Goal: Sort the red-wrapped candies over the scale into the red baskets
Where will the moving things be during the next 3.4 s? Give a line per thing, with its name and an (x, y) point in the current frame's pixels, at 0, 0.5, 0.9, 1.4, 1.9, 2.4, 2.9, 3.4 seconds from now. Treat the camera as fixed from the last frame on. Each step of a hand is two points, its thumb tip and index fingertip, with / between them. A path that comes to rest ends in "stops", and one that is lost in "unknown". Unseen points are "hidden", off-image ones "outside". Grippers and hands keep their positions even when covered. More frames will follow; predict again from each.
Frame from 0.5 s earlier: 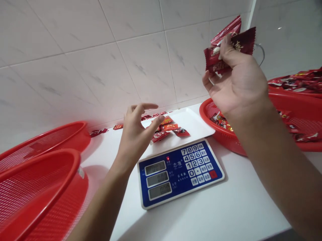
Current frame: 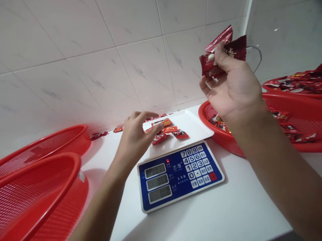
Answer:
red candy packet with white and gold print: hidden (154, 134) (155, 117) (158, 119) (153, 135) (154, 134) (155, 133) (156, 131)
bunch of dark red candy packets: (223, 54) (215, 61) (214, 61) (212, 63) (213, 61) (210, 63) (203, 59) (208, 68)
orange-red candy with yellow lettering: (171, 129) (171, 129) (171, 129) (171, 129) (171, 129) (172, 121) (192, 81) (203, 87)
left hand: (161, 123)/(158, 119) (157, 140)/(156, 138) (143, 120)/(146, 124) (146, 122)/(148, 126) (157, 136)/(156, 139) (171, 121)/(170, 121) (190, 89)/(187, 77) (179, 91)/(176, 84)
right hand: (204, 43)/(199, 49) (203, 44)/(202, 56) (204, 49)/(210, 58) (200, 57)/(209, 60) (202, 52)/(208, 59) (199, 56)/(205, 59) (196, 42)/(192, 60) (206, 50)/(200, 65)

